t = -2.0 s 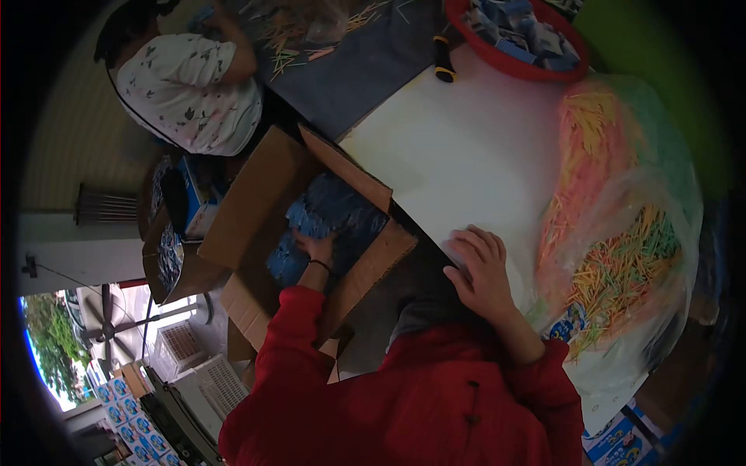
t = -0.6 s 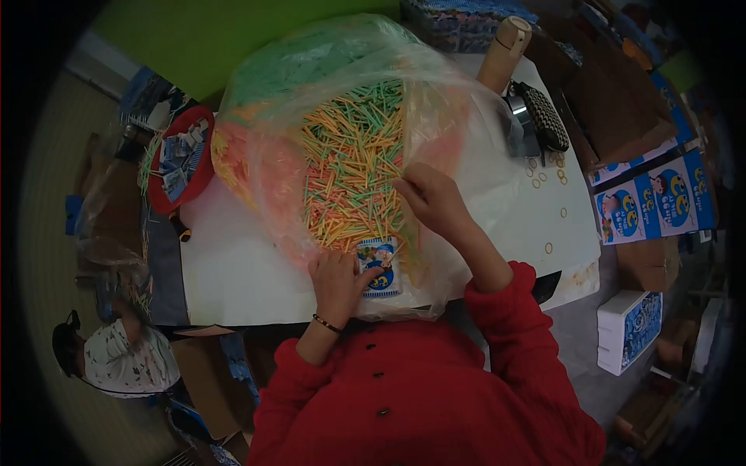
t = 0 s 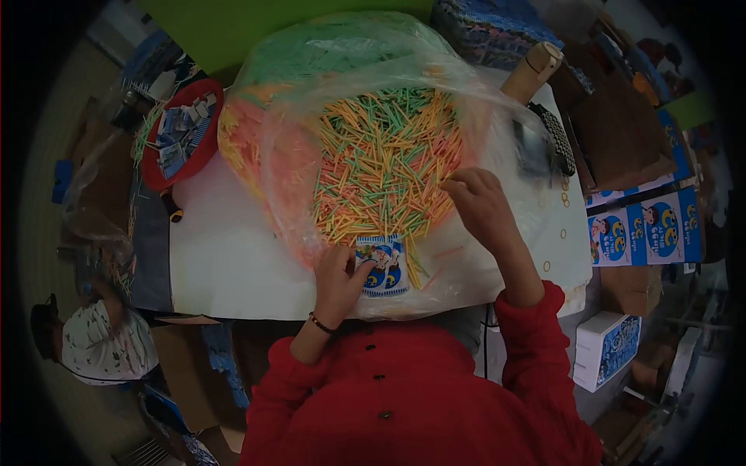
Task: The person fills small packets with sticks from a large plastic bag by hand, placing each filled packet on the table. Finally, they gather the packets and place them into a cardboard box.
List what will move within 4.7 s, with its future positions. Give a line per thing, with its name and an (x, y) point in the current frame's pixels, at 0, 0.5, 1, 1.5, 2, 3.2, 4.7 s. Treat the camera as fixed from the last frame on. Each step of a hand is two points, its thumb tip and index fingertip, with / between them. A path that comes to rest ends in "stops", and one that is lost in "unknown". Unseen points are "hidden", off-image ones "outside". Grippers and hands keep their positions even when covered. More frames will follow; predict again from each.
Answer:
small blue printed packet: (379, 264) (354, 257) (355, 246) (371, 239) (372, 236) (250, 287) (248, 294)
small blue printed packet: hidden (382, 270) (382, 270) (382, 270) (382, 270) (382, 270) (363, 246)
bunch of colored sticks: hidden (433, 176) (436, 170) (404, 202) (387, 211) hidden hidden
left hand: (372, 264)/(355, 266) (353, 248)/(356, 236) (348, 235)/(360, 230) (368, 244)/(375, 235) (372, 246)/(380, 235) (255, 281)/(242, 274) (351, 236)/(366, 231)
right hand: (460, 191)/(459, 180) (434, 192)/(426, 175) (432, 165)/(424, 163) (411, 187)/(398, 200) (386, 203)/(378, 215) (464, 192)/(460, 186) (439, 159)/(427, 156)

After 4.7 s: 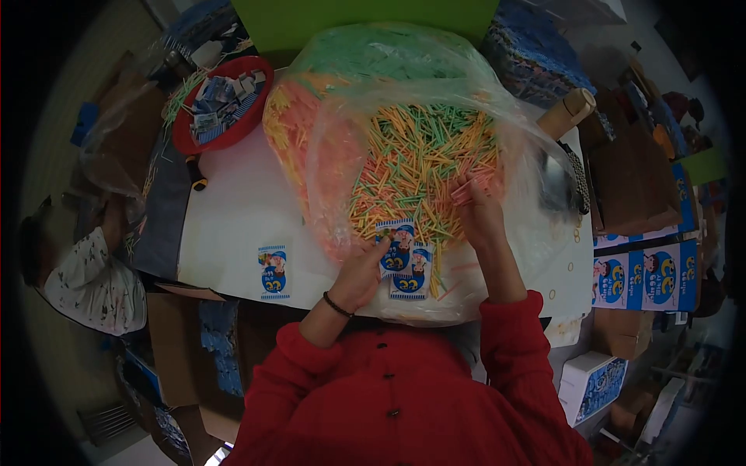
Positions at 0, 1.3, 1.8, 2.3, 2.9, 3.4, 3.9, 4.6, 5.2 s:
small blue printed packet: (395, 246) (360, 262) (272, 263) stops
small blue printed packet: (410, 275) (410, 275) (410, 275) (410, 275) (409, 268) (381, 235) (381, 240) (401, 239) (385, 240)
bunch of colored sticks: hidden hidden hidden hidden (459, 184) (484, 176) (478, 183) (427, 218) hidden
left hand: (386, 235)/(401, 232) (368, 265)/(366, 251) (277, 262)/(265, 252) (323, 271)/(308, 259) (400, 272)/(385, 263) (376, 228)/(384, 221) (378, 231)/(390, 226) (401, 245)/(410, 236) (397, 250)/(399, 227)
right hand: (475, 178)/(465, 174) (474, 190)/(472, 178) (496, 130)/(490, 120) (492, 119)/(492, 109) (454, 184)/(450, 169) (480, 169)/(475, 160) (468, 179)/(464, 168) (422, 220)/(415, 217) (477, 185)/(474, 173)

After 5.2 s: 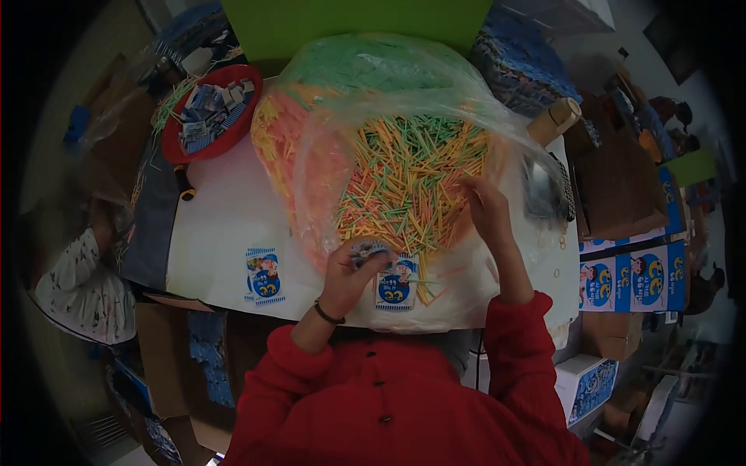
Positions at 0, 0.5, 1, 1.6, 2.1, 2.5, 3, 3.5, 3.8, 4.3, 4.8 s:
small blue printed packet: (372, 254) (272, 277) (281, 275) (281, 275) (281, 275) (281, 275) (281, 275) (281, 275) (281, 275) hidden hidden
small blue printed packet: (396, 283) (396, 283) (396, 281) (374, 250) (392, 256) (390, 252) (398, 224) (275, 276) (279, 282) stops
small blue printed packet: hidden hidden hidden (393, 285) (393, 285) (393, 285) (393, 285) (393, 285) (393, 285) (397, 280) (369, 248)
bunch of colored sticks: hidden hidden (438, 196) (481, 181) (419, 236) (413, 236) hidden hidden hidden hidden hidden
bunch of colored sticks: hidden hidden hidden hidden hidden hidden hidden hidden hidden (445, 197) (468, 200)
left hand: (384, 262)/(386, 239) (288, 271)/(269, 257) (391, 283)/(372, 275) (369, 244)/(380, 234) (388, 264)/(395, 254) (389, 265)/(396, 252) (399, 232)/(403, 211) (293, 275)/(285, 262) (310, 274)/(289, 257) (396, 275)/(379, 263) (369, 238)/(375, 229)
right hand: (463, 196)/(460, 184) (467, 182)/(460, 173) (433, 198)/(427, 188) (480, 174)/(473, 168) (422, 228)/(410, 227) (415, 230)/(403, 226) (436, 203)/(422, 183) (489, 150)/(487, 139) (480, 140)/(473, 126) (439, 201)/(435, 192) (471, 190)/(460, 189)

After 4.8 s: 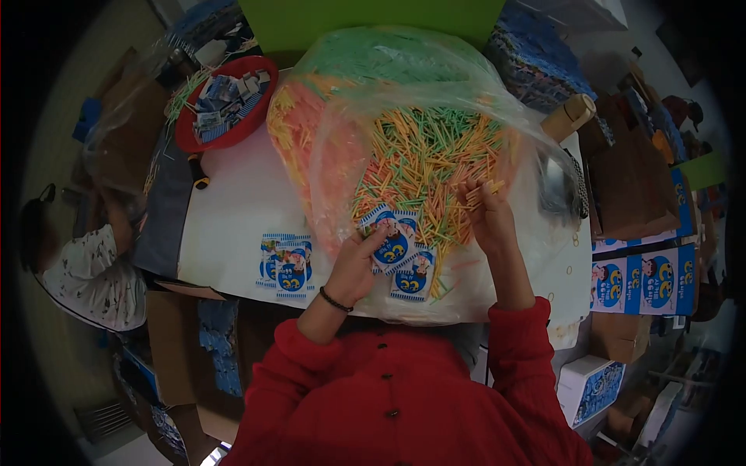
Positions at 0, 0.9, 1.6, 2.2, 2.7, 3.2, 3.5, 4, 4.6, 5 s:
small blue printed packet: (385, 236) (372, 233) (388, 241) (408, 240) (404, 232) (424, 216) (399, 235) (425, 272) (405, 280) (387, 295)
small blue printed packet: (404, 231) (402, 246) (407, 244) (399, 229) (400, 238) (401, 248) (401, 254) (395, 245) stops
bunch of colored sticks: (484, 192) (457, 198) (471, 197) (446, 219) (420, 225) hidden hidden hidden hidden hidden
small pale paper strip: (505, 264) (505, 264) (505, 264) (505, 264) (505, 264) (505, 264) (505, 264) (483, 269) hidden hidden
left hand: (385, 227)/(391, 218) (377, 222)/(379, 209) (381, 226)/(394, 220) (404, 250)/(409, 241) (407, 241)/(417, 229) (424, 224)/(431, 205) (409, 238)/(406, 223) (428, 281)/(431, 257) (413, 294)/(416, 267) (396, 300)/(400, 277)
right hand: (487, 182)/(476, 181) (457, 204)/(456, 198) (479, 181)/(469, 181) (444, 227)/(432, 224) (414, 244)/(410, 207) (469, 193)/(463, 185) (511, 251)/(516, 241) (483, 273)/(498, 250) (429, 283)/(420, 275) (409, 300)/(393, 296)

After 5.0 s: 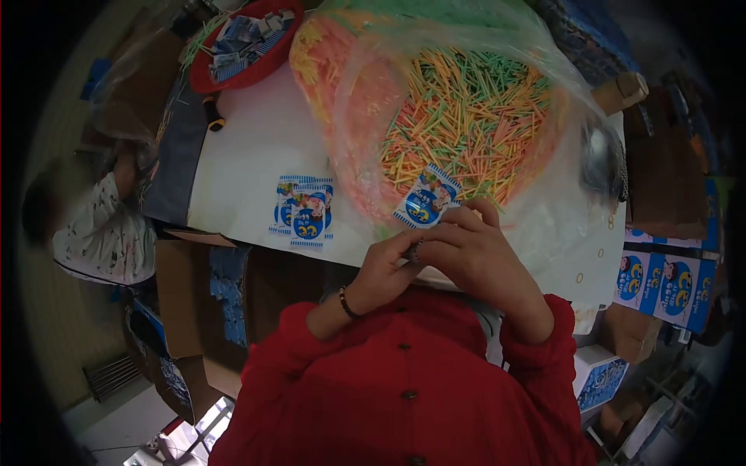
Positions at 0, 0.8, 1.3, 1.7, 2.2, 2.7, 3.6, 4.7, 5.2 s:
small blue printed packet: (414, 252) (313, 226) stops
small blue printed packet: (427, 197) (431, 194) (409, 188) (413, 199) (420, 196) (428, 206) (441, 193) (317, 195) (319, 196)
bunch of colored sticks: hidden hidden hidden (502, 136) (502, 153) (491, 196) hidden hidden hidden
left hand: (423, 259)/(431, 232) (422, 203)/(411, 182) (412, 185)/(405, 182) (414, 185)/(433, 181) (410, 190)/(424, 186) (427, 218)/(435, 210) (439, 209)/(444, 171) (326, 190)/(304, 166) (449, 228)/(427, 211)
right hand: (441, 261)/(424, 254) (537, 155)/(536, 147) (530, 111)/(524, 102) (496, 135)/(492, 128) (515, 133)/(497, 132) (512, 183)/(494, 188) (464, 206)/(472, 181) (533, 88)/(529, 72) (509, 126)/(502, 120)

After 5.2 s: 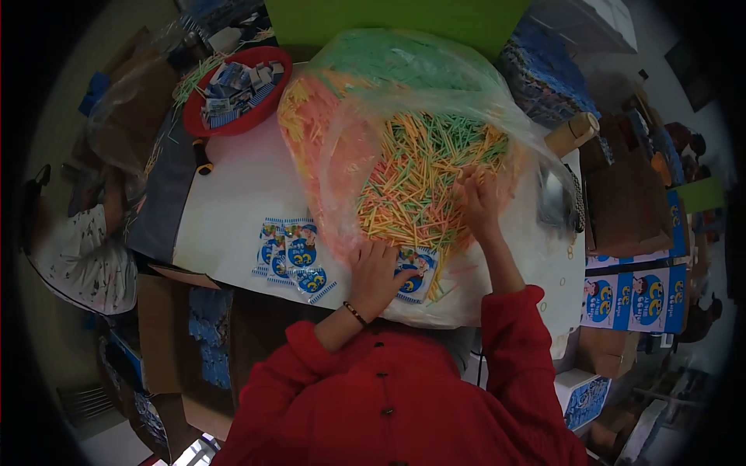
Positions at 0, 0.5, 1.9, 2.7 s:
small blue printed packet: (413, 274) (433, 234) (428, 225) (428, 225)
small blue printed packet: hidden (402, 241) (392, 266) (399, 277)
bunch of colored sticks: (472, 177) (486, 189) (454, 235) (432, 254)
left hand: (417, 272)/(397, 258) (399, 250)/(400, 227) (397, 254)/(406, 253) (412, 281)/(418, 269)
right hand: (469, 178)/(463, 174) (492, 177)/(484, 172) (461, 228)/(448, 223) (429, 259)/(417, 254)

